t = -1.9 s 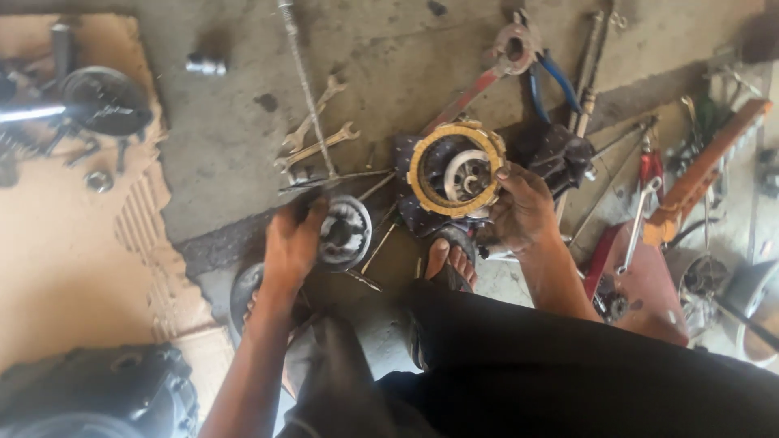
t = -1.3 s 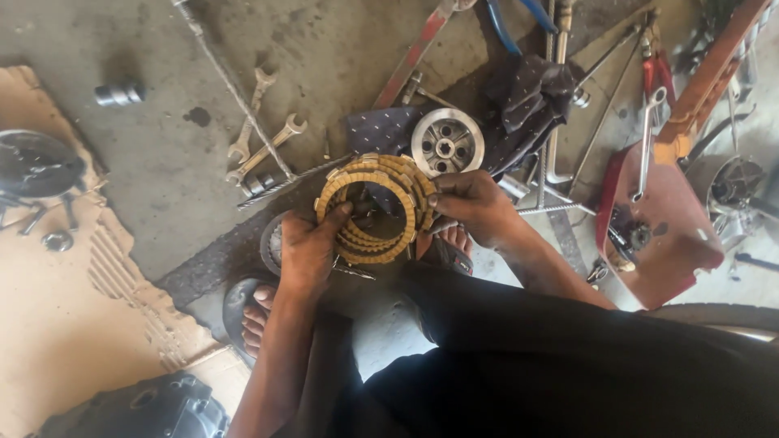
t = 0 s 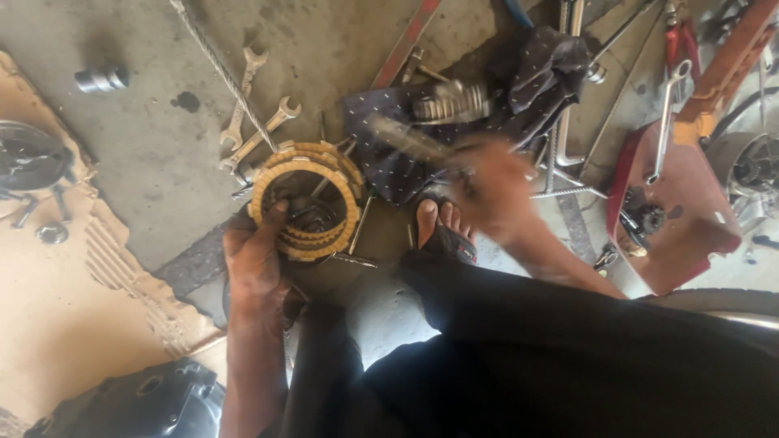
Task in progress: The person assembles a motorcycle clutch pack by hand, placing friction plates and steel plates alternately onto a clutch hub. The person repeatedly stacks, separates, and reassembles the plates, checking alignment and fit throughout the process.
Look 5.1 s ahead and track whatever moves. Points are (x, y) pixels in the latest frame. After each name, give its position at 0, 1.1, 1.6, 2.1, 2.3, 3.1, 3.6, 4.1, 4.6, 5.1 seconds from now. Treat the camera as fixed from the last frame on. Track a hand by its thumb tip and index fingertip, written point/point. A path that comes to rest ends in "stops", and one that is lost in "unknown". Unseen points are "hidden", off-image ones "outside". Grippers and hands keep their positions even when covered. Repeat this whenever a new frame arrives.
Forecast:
splined metal clutch hub: (450, 105) (423, 97) (410, 123) (420, 126) (373, 137) (343, 143) stops
stack of tan clutch plates: (306, 204) (271, 226) (261, 223) (283, 216) (284, 213) (338, 209) (276, 219) (254, 228) (255, 227) (282, 214)
tan friction plate ring: (416, 144) (397, 156) (420, 164) (416, 126) (371, 137) (340, 139) (340, 139) (340, 139) hidden hidden
dark steel clutch plate ring: hidden hidden hidden hidden hidden hidden (400, 147) (369, 143) (359, 141) (354, 138)
left hand: (280, 205)/(284, 192) (239, 224)/(243, 207) (232, 224)/(236, 210) (252, 219)/(261, 206) (251, 218)/(260, 206) (312, 209)/(321, 199) (253, 222)/(259, 208) (226, 233)/(232, 220) (226, 231)/(232, 219) (255, 219)/(261, 206)
right hand: (454, 175)/(453, 161) (444, 171)/(446, 163) (473, 161)/(469, 149) (441, 137)/(443, 119) (409, 147)/(413, 143) (401, 191)/(394, 190) (442, 146)/(438, 145) (405, 137)/(399, 138) (397, 155)/(402, 102) (369, 185)/(364, 103)

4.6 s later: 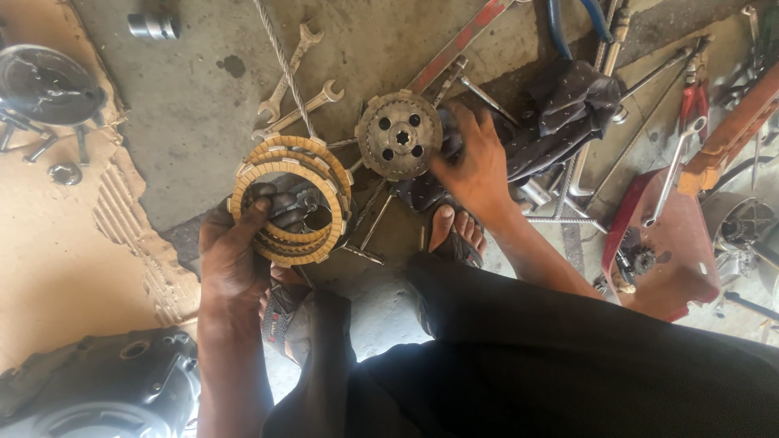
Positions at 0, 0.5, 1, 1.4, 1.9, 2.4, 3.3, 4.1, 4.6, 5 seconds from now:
stack of tan clutch plates: (290, 203) (318, 195) (367, 205) (281, 218) (290, 215) (320, 208) (316, 200) (290, 210) (290, 209) (350, 205)
tan friction plate ring: hidden hidden (386, 188) (401, 135) (400, 132) (399, 132) (399, 132) hidden hidden hidden
dark steel clutch plate ring: hidden hidden hidden hidden hidden hidden (420, 152) (402, 134) (396, 134) (394, 129)
left hand: (261, 202)/(269, 191) (292, 195)/(298, 183) (341, 201)/(349, 189) (259, 209)/(267, 193) (265, 207)/(275, 190) (296, 202)/(303, 182) (294, 199)/(298, 198) (261, 206)/(276, 193) (264, 204)/(278, 191) (325, 199)/(337, 185)
right hand: (434, 156)/(449, 106) (401, 181)/(415, 100) (436, 179)/(428, 173) (449, 137)/(443, 133) (444, 137)/(439, 134) (440, 161)/(433, 151) (457, 159)/(453, 162) (442, 142)/(446, 125) (406, 178)/(422, 97) (416, 189)/(404, 188)

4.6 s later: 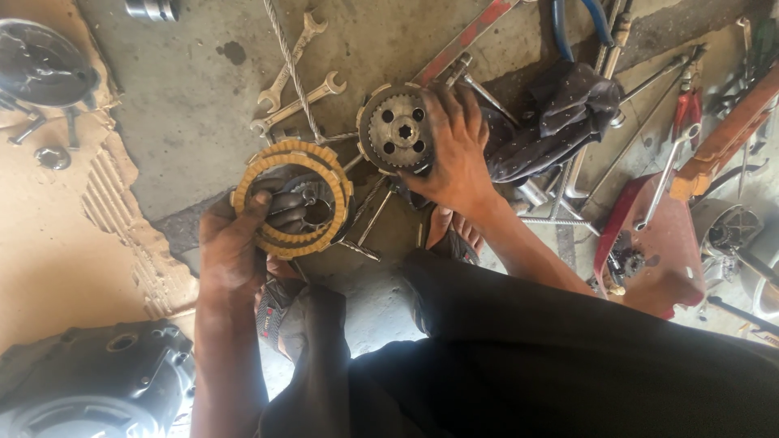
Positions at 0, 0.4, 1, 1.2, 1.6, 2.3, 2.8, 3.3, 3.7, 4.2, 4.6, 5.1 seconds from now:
stack of tan clutch plates: (291, 201) (352, 199) (305, 202) (311, 198) (364, 197) (310, 187) (310, 192) (314, 193) (315, 193) (317, 192) (324, 193) (345, 189)
tan friction plate ring: hidden (366, 188) (405, 133) (402, 129) (402, 125) hidden hidden hidden hidden hidden hidden hidden
dark steel clutch plate ring: hidden hidden hidden hidden (378, 189) (405, 133) (401, 129) (398, 131) (395, 131) (400, 131) (396, 129) (395, 127)
left hand: (265, 195)/(279, 182) (328, 191)/(340, 178) (278, 187)/(295, 175) (286, 184)/(304, 174) (345, 187)/(354, 180) (288, 182)/(301, 175) (293, 183)/(306, 176) (296, 184)/(310, 177) (296, 186)/(310, 177) (299, 186)/(313, 176) (309, 184)/(323, 176) (331, 180)/(343, 170)
right hand: (408, 175)/(429, 93) (419, 186)/(407, 184) (450, 139)/(448, 139) (454, 137)/(458, 128) (420, 187)/(414, 186) (436, 153)/(446, 141) (415, 169)/(444, 97) (400, 182)/(417, 90) (400, 188)/(407, 100) (398, 178)/(408, 90) (399, 183)/(397, 91) (394, 178)/(397, 85)

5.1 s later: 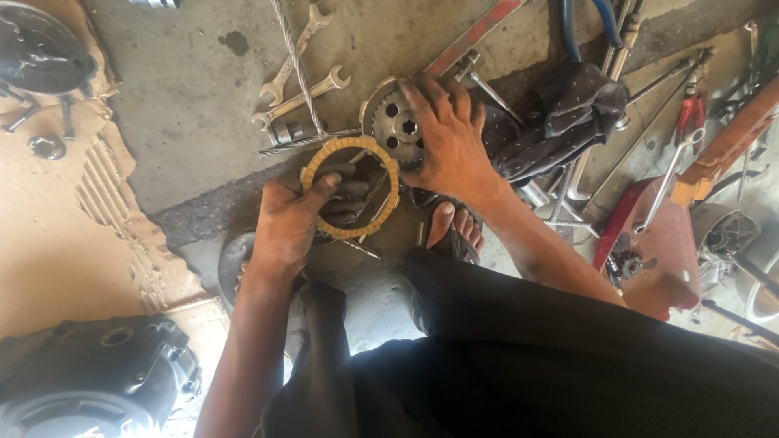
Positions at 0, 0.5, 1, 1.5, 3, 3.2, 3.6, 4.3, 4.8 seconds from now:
splined metal clutch hub: (397, 124) (397, 124) (397, 124) (397, 124) (429, 148) (441, 161) (439, 175) (419, 211) hidden
round metal clutch pressure plate: (319, 207) (319, 207) (319, 207) (325, 219) (500, 134) (542, 143) (563, 178) (471, 245) (403, 240)
stack of tan clutch plates: (349, 187) (407, 152) (410, 122) (405, 125) (418, 151) (430, 162) (430, 171) (410, 196) (394, 193)
left hand: (335, 177)/(347, 168) (387, 148)/(382, 131) (365, 139)/(350, 110) (322, 223)/(284, 189) (407, 151)/(415, 122) (398, 154)/(411, 138) (347, 126)/(418, 119) (377, 126)/(463, 134) (361, 123)/(462, 117)
right hand: (397, 175)/(403, 81) (447, 144)/(446, 129) (449, 120)/(456, 91) (430, 173)/(428, 145) (504, 155)/(470, 120) (549, 177)/(503, 127) (577, 261)/(535, 105) (466, 278)/(433, 199) (419, 257)/(398, 148)

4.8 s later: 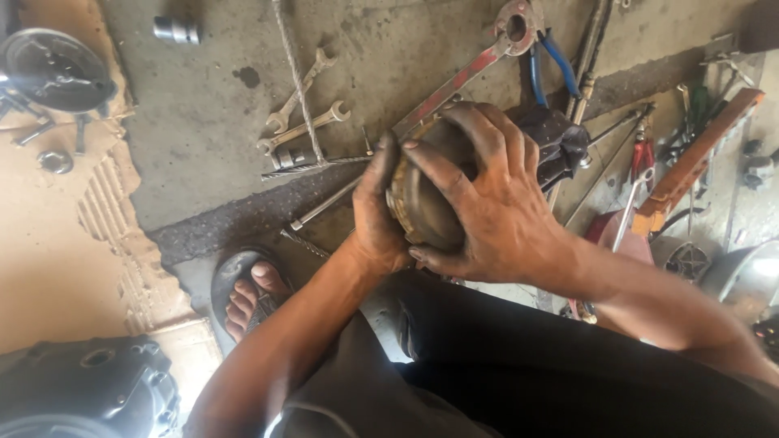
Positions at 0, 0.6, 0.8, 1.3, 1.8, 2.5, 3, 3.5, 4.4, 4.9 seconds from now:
round metal clutch pressure plate: (438, 185) (430, 187) (435, 193) (454, 197) (456, 203) (468, 192) (472, 181) (466, 191) (486, 115) (502, 132)
stack of tan clutch plates: (403, 192) (402, 200) (403, 191) (400, 190) (405, 200) (414, 190) (408, 184) (403, 192) (444, 157) (456, 181)
left hand: (375, 134)/(458, 135) (378, 145)/(449, 129) (366, 134)/(450, 122) (340, 123)/(466, 121) (350, 135)/(468, 129) (358, 124)/(470, 111) (336, 126)/(466, 103) (328, 117)/(478, 91) (343, 69)/(475, 44) (423, 221)/(431, 73)
right hand: (421, 255)/(411, 149) (416, 249)/(422, 136) (412, 245)/(426, 125) (466, 262)/(432, 163) (457, 271)/(425, 176) (475, 270)/(446, 138) (483, 262)/(455, 138) (467, 273)/(440, 156) (476, 165)/(510, 117) (484, 238)/(535, 156)

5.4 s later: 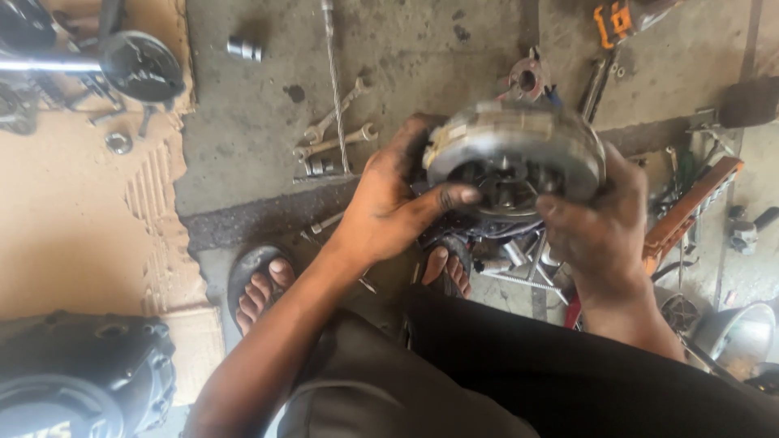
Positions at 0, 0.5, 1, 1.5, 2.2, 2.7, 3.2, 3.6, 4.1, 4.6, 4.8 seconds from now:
splined metal clutch hub: (511, 176) (486, 171) (500, 180) hidden hidden hidden hidden hidden hidden (470, 251) (496, 278)
round metal clutch pressure plate: (517, 112) (492, 141) (469, 166) (448, 189) (467, 218) (469, 212) (465, 206) (471, 185) (481, 158) (464, 201) (463, 241)
stack of tan clutch plates: (511, 127) (480, 110) (481, 139) (399, 201) (422, 212) (427, 207) (419, 200) (430, 187) (465, 173) (463, 212) (469, 252)
left hand: (475, 189)/(459, 129) (445, 159)/(427, 131) (462, 204)/(435, 153) (355, 143)/(449, 123) (371, 143)/(477, 153) (377, 147)/(480, 153) (378, 144)/(473, 141) (389, 152)/(452, 101) (420, 147)/(436, 119) (429, 230)/(440, 189) (445, 275)/(459, 214)
right hand: (545, 202)/(549, 128) (528, 190)/(515, 142) (598, 144)/(547, 131) (442, 249)/(467, 204) (470, 289)/(453, 173) (475, 280)/(452, 180) (477, 274)/(451, 172) (449, 268)/(475, 133) (484, 199)/(509, 147) (511, 255)/(500, 200) (529, 262)/(488, 226)

